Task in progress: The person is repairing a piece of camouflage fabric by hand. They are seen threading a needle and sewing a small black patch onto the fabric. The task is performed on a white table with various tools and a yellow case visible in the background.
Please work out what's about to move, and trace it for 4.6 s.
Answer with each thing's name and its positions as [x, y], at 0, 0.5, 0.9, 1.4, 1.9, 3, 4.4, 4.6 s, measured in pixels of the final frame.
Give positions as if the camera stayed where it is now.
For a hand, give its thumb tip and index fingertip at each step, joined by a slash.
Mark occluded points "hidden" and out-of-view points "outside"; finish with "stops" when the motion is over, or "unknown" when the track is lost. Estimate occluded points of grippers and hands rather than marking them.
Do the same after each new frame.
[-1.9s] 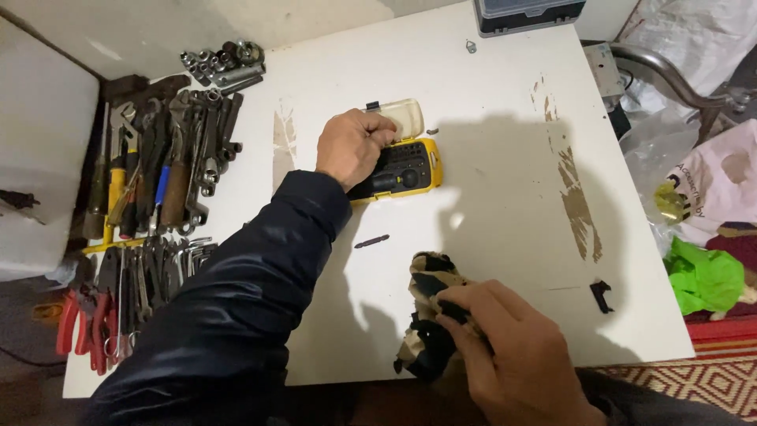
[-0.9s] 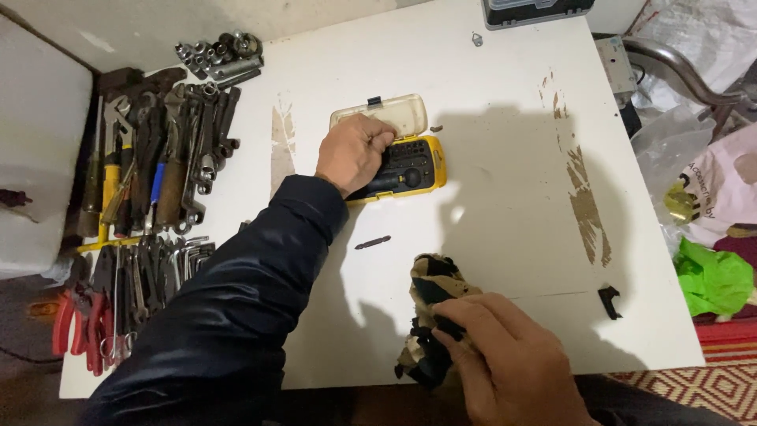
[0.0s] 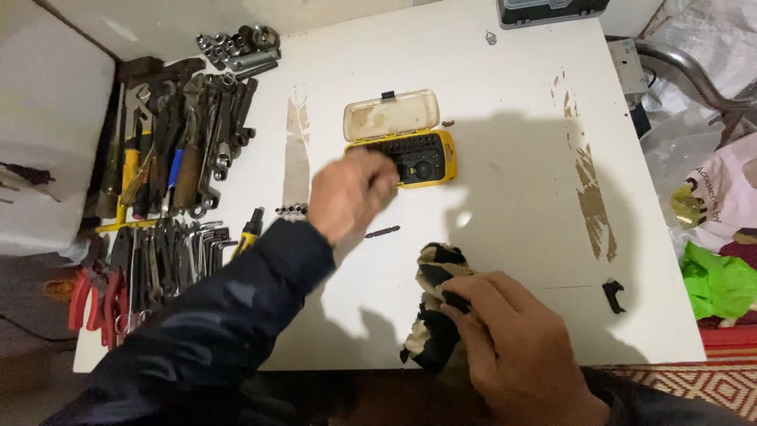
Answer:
camouflage cloth: [435, 308] [441, 334] [440, 337] [443, 326] [446, 320] [444, 321] [448, 334] [443, 329]
small dark screwdriver bit: hidden hidden hidden hidden hidden hidden [424, 279] [443, 289]
left hand: [386, 178]/[392, 187] [383, 225]/[386, 218] [345, 167]/[352, 169] [369, 148]/[374, 147] [377, 152]/[378, 147] [361, 144]/[355, 150] [434, 293]/[435, 278] [442, 298]/[437, 280]
right hand: [453, 308]/[447, 288] [469, 302]/[467, 285] [469, 310]/[460, 292] [469, 309]/[461, 288] [467, 308]/[460, 295] [465, 310]/[459, 302] [459, 319]/[435, 293] [463, 316]/[453, 305]

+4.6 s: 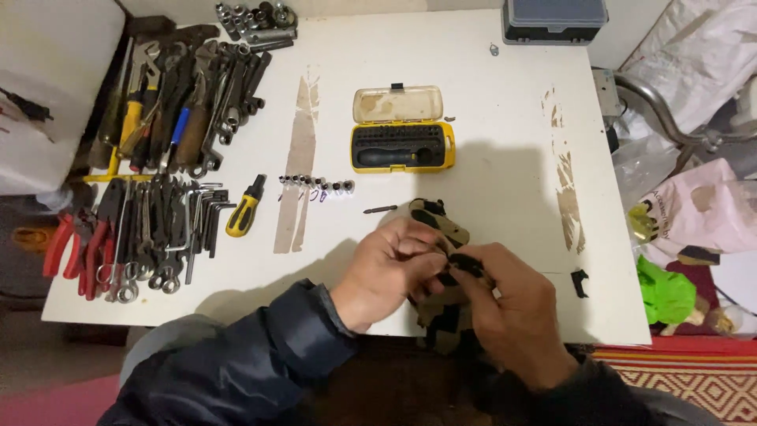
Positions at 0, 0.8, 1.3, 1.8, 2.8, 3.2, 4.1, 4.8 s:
camouflage cloth: [441, 284] [421, 283] [415, 291] [412, 292] [429, 283] [427, 296] [430, 300] [437, 291]
left hand: [442, 258]/[438, 244] [420, 270]/[421, 271] [412, 276]/[407, 285] [415, 278]/[403, 286] [424, 259]/[431, 260] [435, 289]/[413, 286] [428, 259]/[418, 277] [422, 242]/[422, 267]
right hand: [462, 270]/[454, 260] [450, 274]/[452, 258] [441, 292]/[438, 265] [444, 281]/[431, 274] [462, 263]/[456, 251] [443, 265]/[448, 286] [457, 254]/[448, 261] [483, 244]/[477, 241]

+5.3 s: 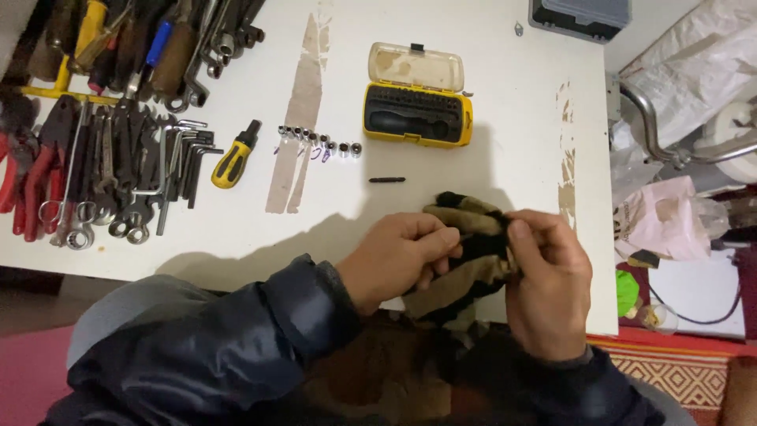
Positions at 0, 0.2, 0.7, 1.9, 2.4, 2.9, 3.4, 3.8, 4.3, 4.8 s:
camouflage cloth: [464, 263] [443, 273] [452, 265] [440, 262] [428, 293] [436, 250] [433, 258] [431, 259] [414, 264] [428, 256]
small dark screwdriver bit: [465, 237] hidden hidden hidden hidden [491, 231] [466, 241] [453, 236] [429, 203] [430, 197]
left hand: [455, 231]/[454, 258] [457, 229]/[445, 258] [458, 229]/[460, 248] [443, 225]/[438, 236] [453, 247]/[441, 256] [436, 213]/[430, 213] [455, 237]/[457, 239] [443, 232]/[444, 249] [421, 205]/[427, 209] [418, 202]/[425, 206]
right hand: [519, 225]/[512, 220] [477, 249]/[467, 237] [494, 237]/[502, 217] [475, 248]/[468, 244] [463, 263]/[457, 267] [500, 240]/[499, 247] [479, 247]/[478, 243] [466, 247]/[463, 231] [443, 233]/[453, 232] [470, 220]/[473, 222]

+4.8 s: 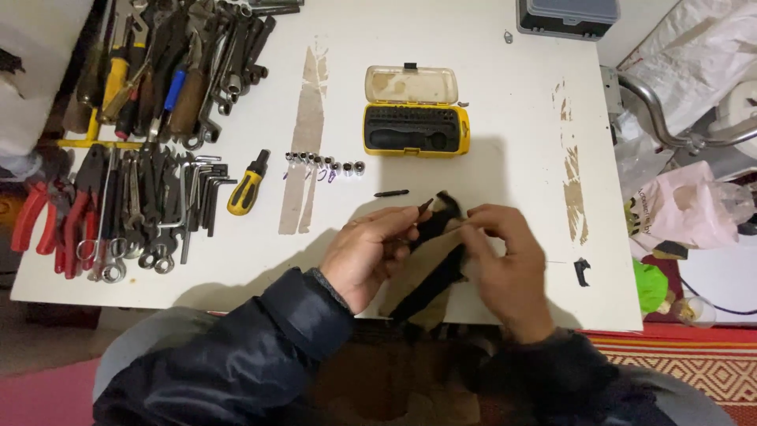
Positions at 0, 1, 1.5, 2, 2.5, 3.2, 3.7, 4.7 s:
camouflage cloth: [431, 263] [456, 259] [440, 266] [427, 274] [449, 265] stops
small dark screwdriver bit: [426, 206] [446, 232] hidden hidden hidden hidden [457, 239] hidden
left hand: [414, 212]/[423, 215] [434, 237]/[442, 246] [442, 242]/[441, 258] [434, 230]/[430, 245] [451, 251]/[447, 263] [442, 236]/[448, 250] [451, 242]/[446, 262] [447, 240]/[444, 266]
right hand: [467, 225]/[470, 226] [488, 220]/[509, 200] [453, 239]/[465, 222] [442, 249]/[445, 231] [466, 227]/[477, 217] [466, 249]/[474, 230] [471, 232]/[482, 225] [462, 245]/[466, 233]

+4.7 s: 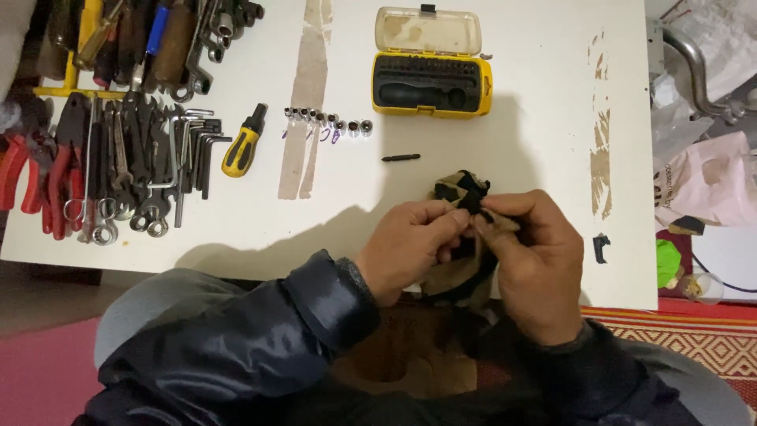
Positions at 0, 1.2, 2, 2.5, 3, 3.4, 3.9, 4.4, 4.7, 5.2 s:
camouflage cloth: [465, 243] [466, 246] [468, 253] [467, 249] [488, 245] [475, 247] [471, 236] [487, 241] [472, 246] [466, 247]
left hand: [465, 213]/[460, 241] [458, 203]/[464, 229] [466, 221]/[462, 246] [465, 208]/[464, 232] [467, 218]/[456, 230] [472, 220]/[460, 236] [461, 217]/[458, 223] [474, 210]/[467, 224] [476, 215]/[467, 232] [467, 206]/[473, 222]
right hand: [483, 220]/[489, 206] [488, 224]/[488, 206] [492, 230]/[485, 227] [501, 222]/[513, 202] [535, 192]/[552, 183] [498, 210]/[499, 193] [487, 224]/[474, 191] [533, 204]/[528, 191] [499, 212]/[490, 205] [486, 219]/[482, 194]

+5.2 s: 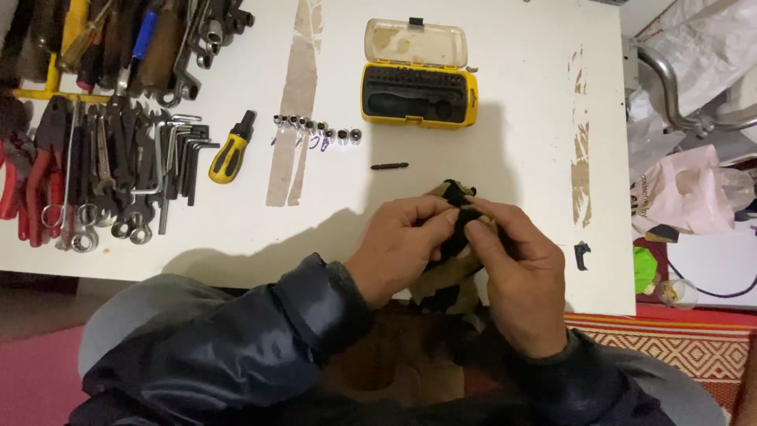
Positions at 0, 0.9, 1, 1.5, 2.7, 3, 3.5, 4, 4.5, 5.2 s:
left hand: [456, 215]/[461, 230] [455, 217]/[456, 232] [457, 218]/[456, 234] [454, 220]/[455, 234] [456, 226]/[464, 242] [460, 230]/[456, 254] [459, 233]/[455, 257] [462, 237]/[457, 259] [461, 239]/[463, 257] [468, 234]/[464, 254]
right hand: [473, 227]/[469, 202] [488, 225]/[488, 213] [474, 230]/[468, 211] [502, 218]/[497, 198] [522, 207]/[517, 196] [482, 224]/[473, 217] [481, 229]/[474, 222] [484, 230]/[475, 223] [478, 229]/[473, 225] [489, 225]/[489, 215]

